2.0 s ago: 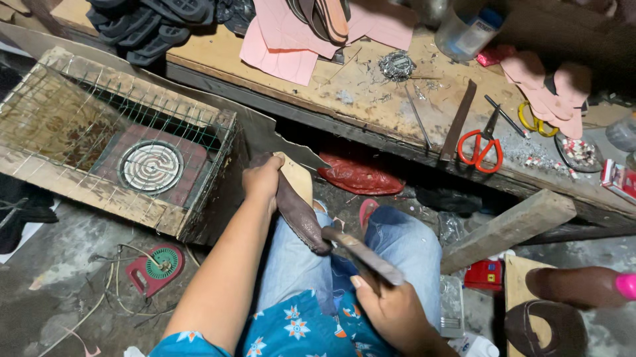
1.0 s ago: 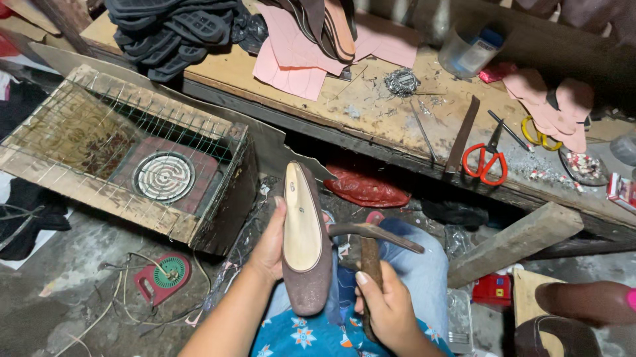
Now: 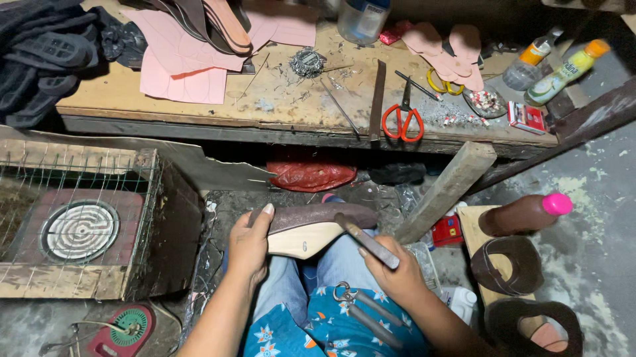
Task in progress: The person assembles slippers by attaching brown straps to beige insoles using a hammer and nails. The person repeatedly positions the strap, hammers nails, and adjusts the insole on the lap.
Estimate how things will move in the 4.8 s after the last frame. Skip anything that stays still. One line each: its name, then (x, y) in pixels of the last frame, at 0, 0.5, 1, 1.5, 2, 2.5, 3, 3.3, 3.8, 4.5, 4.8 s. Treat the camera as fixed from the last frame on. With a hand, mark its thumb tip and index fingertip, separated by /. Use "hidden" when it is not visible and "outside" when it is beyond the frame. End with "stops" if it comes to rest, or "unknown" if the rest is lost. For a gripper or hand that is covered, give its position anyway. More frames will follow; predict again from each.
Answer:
brown shoe on wooden last: (310, 230) (303, 238) (310, 237) (311, 239) (300, 232) (311, 223) (310, 217) (301, 213) (218, 168) (224, 196) (212, 186)
wooden-handled hammer: (376, 250) (382, 235) (420, 250) (416, 267) (405, 255) (398, 237) (389, 244) (415, 258) (411, 262) (373, 73) (355, 79)
grey-handled pincers: (366, 309) (366, 309) (366, 309) (366, 309) (366, 309) (366, 309) (366, 309) (366, 309) (380, 271) (349, 87) (345, 92)
left hand: (269, 208)/(272, 212) (268, 217)/(266, 212) (266, 218)/(269, 215) (268, 224)/(269, 221) (253, 227)/(271, 251) (296, 233)/(276, 216) (300, 203)/(278, 206) (276, 195)/(268, 205) (213, 179)/(231, 174) (196, 184)/(230, 180) (187, 174)/(222, 170)
right hand: (362, 256)/(370, 241) (376, 252)/(377, 226) (408, 262)/(421, 232) (411, 260)/(417, 238) (399, 254)/(400, 239) (387, 238)/(385, 232) (381, 254)/(389, 233) (399, 275)/(409, 266) (400, 285)/(407, 271) (365, 90)/(379, 84) (356, 91)/(366, 79)

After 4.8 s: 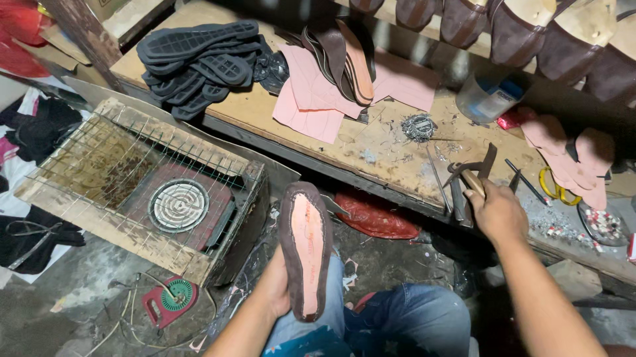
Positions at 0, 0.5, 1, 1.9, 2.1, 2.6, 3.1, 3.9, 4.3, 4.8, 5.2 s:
brown shoe on wooden last: (305, 251) (308, 248) (300, 268) (303, 269) (309, 267) (320, 267) (329, 275) (341, 300) (321, 283) (304, 266) (308, 302)
wooden-handled hammer: (475, 185) (485, 200) (485, 200) (512, 202) (508, 201) (515, 216) stops
grey-handled pincers: (459, 193) (463, 198) (463, 198) (463, 198) (463, 198) (462, 205) (496, 206) outside (350, 336) (406, 181) (416, 192)
left hand: (288, 233)/(317, 235) (286, 230)/(316, 230) (288, 243)/(298, 228) (295, 250)/(294, 217) (300, 249)/(298, 213) (316, 247)/(318, 217) (316, 221)/(333, 218) (346, 287)/(357, 272) (328, 248)/(338, 243) (297, 246)/(296, 230) (253, 236)/(286, 229)
right hand: (469, 192)/(483, 181) (422, 218)/(432, 207) (320, 290)/(326, 248) (508, 212)/(525, 209) (483, 202)/(495, 195) (462, 199)/(470, 194) (477, 216)/(490, 202) (363, 340)/(342, 328) (334, 323)/(324, 325) (399, 194)/(417, 169) (326, 295)/(302, 284)

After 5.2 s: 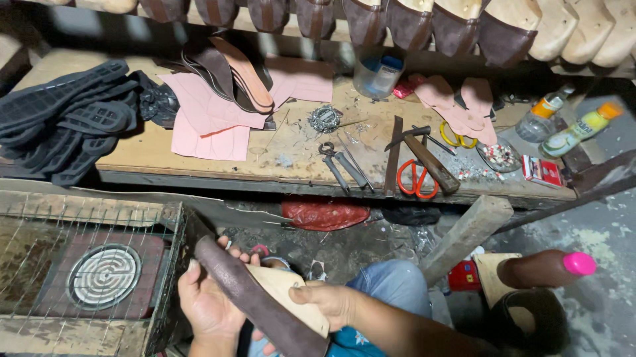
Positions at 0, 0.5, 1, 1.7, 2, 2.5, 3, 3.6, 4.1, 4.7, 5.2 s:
brown shoe on wooden last: (266, 300) (269, 313) (277, 312) (271, 329) (271, 329) (271, 329) (271, 329) (273, 317) (279, 318) (275, 325) (307, 339)
brown leather strap: (393, 156) (393, 156) (392, 175) (273, 210) (238, 243) (293, 209) (277, 258) (267, 293) (277, 314) (275, 318) (302, 335)
left hand: (191, 258)/(223, 240) (263, 278)/(255, 265) (280, 256)/(260, 224) (284, 231)/(293, 230) (269, 242)/(270, 230) (279, 264)/(279, 244) (227, 289)/(228, 296) (247, 311)/(251, 312) (246, 323)/(248, 324) (243, 322)/(245, 322) (270, 325)/(307, 311)
right hand: (285, 288)/(263, 288) (357, 221)/(371, 210) (384, 194)/(387, 185) (309, 244)/(303, 226) (302, 256)/(295, 249) (288, 236)/(287, 228) (319, 231)/(321, 227) (299, 300)/(289, 303) (310, 304)/(300, 304) (306, 313)/(297, 312) (319, 322)/(306, 297)

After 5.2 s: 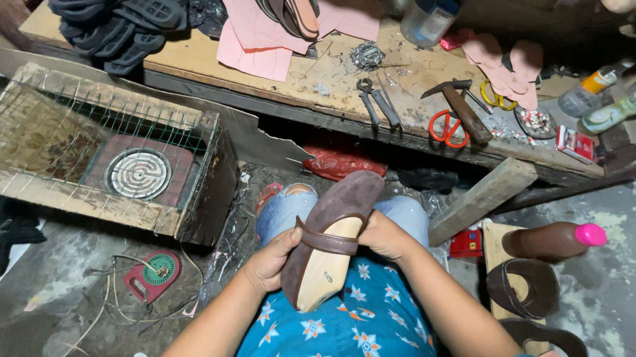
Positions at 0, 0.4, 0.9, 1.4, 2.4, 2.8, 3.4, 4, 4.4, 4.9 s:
brown shoe on wooden last: (333, 241) (358, 208) (353, 207) (348, 211) (344, 209) (344, 208) (346, 210) (352, 209) stops
brown leather strap: (327, 241) (345, 188) (338, 228) (341, 199) (339, 200) (340, 200) (341, 204) (338, 206) stops
left hand: (298, 229)/(329, 230) (341, 238)/(339, 175) (329, 237)/(343, 176) (336, 239)/(340, 179) (337, 235)/(336, 194) (338, 234)/(338, 197) (340, 234)/(339, 207) (341, 229)/(338, 222) (342, 221)/(337, 216) (337, 227)/(334, 216)
right hand: (339, 239)/(329, 217) (351, 255)/(343, 250) (347, 234)/(347, 227) (351, 199)/(346, 192) (354, 204)/(347, 198) (357, 205)/(347, 199) (357, 215)/(345, 208) (357, 214)/(344, 208) (358, 216)/(344, 208) (349, 230)/(345, 216)

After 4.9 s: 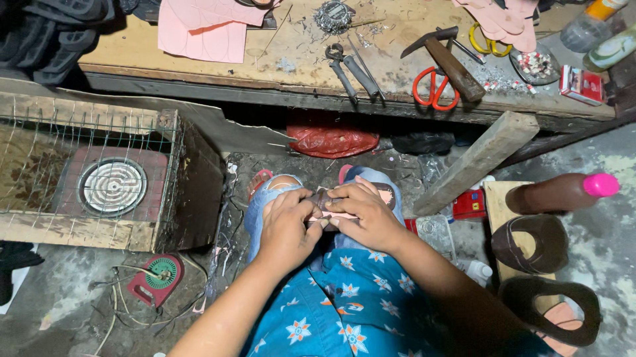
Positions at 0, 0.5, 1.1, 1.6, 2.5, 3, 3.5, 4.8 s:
brown shoe on wooden last: (334, 210) (337, 207) (345, 207) (347, 204) (340, 208) (344, 207) (342, 192) (313, 213)
wooden-handled hammer: (451, 65) (451, 65) (447, 57) (419, 135) (375, 214) (369, 232) (438, 128) (446, 80)
brown leather strap: (320, 206) (326, 207) (327, 207) (327, 206) (327, 212) (328, 213) (321, 211) (313, 222)
left hand: (322, 225)/(317, 214) (322, 225)/(321, 199) (321, 220)/(321, 202) (323, 217)/(321, 196) (321, 242)/(315, 192) (318, 237)/(316, 196) (325, 231)/(312, 176) (286, 207)/(318, 217)
right hand: (337, 224)/(330, 210) (334, 225)/(328, 216) (443, 79)/(468, 59) (412, 167)/(413, 156) (390, 247)/(397, 212) (386, 256)/(386, 230) (434, 157)/(452, 127) (442, 107)/(464, 77)

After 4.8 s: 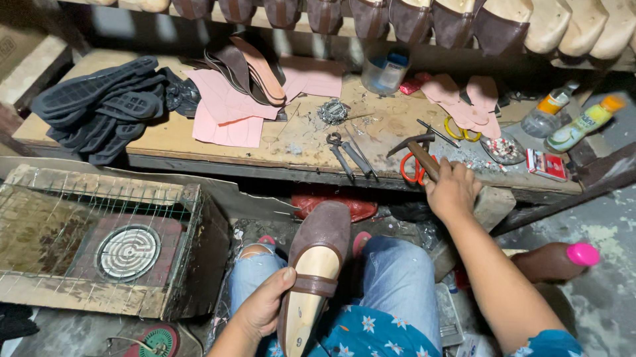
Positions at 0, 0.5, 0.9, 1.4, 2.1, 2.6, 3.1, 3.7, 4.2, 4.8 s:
brown shoe on wooden last: (314, 276) (331, 275) (326, 278) (336, 278) (338, 270) (338, 273) (336, 270) (340, 272) (344, 271) (335, 259)
wooden-handled hammer: (425, 161) (431, 164) (431, 164) (429, 162) (412, 275) (389, 265) (394, 302) (417, 277) (435, 290) (395, 280)
brown leather strap: (314, 285) (329, 292) (326, 290) (324, 281) (334, 271) (336, 272) (335, 270) (338, 272) (337, 265) (327, 259)
left hand: (290, 270)/(318, 279) (311, 279)/(333, 290) (310, 278)/(328, 267) (327, 305)/(326, 255) (349, 295)/(340, 254) (349, 296)/(339, 260) (345, 295)/(340, 257) (350, 296)/(343, 254) (346, 271)/(329, 245) (328, 233)/(308, 245)
right hand: (425, 182)/(440, 158) (345, 248)/(349, 220) (355, 245)/(358, 224) (418, 205)/(431, 189) (409, 295)/(414, 269) (382, 279)/(385, 252) (386, 320)/(388, 299) (407, 293)/(413, 272) (424, 296)/(427, 276) (387, 299)/(388, 278)

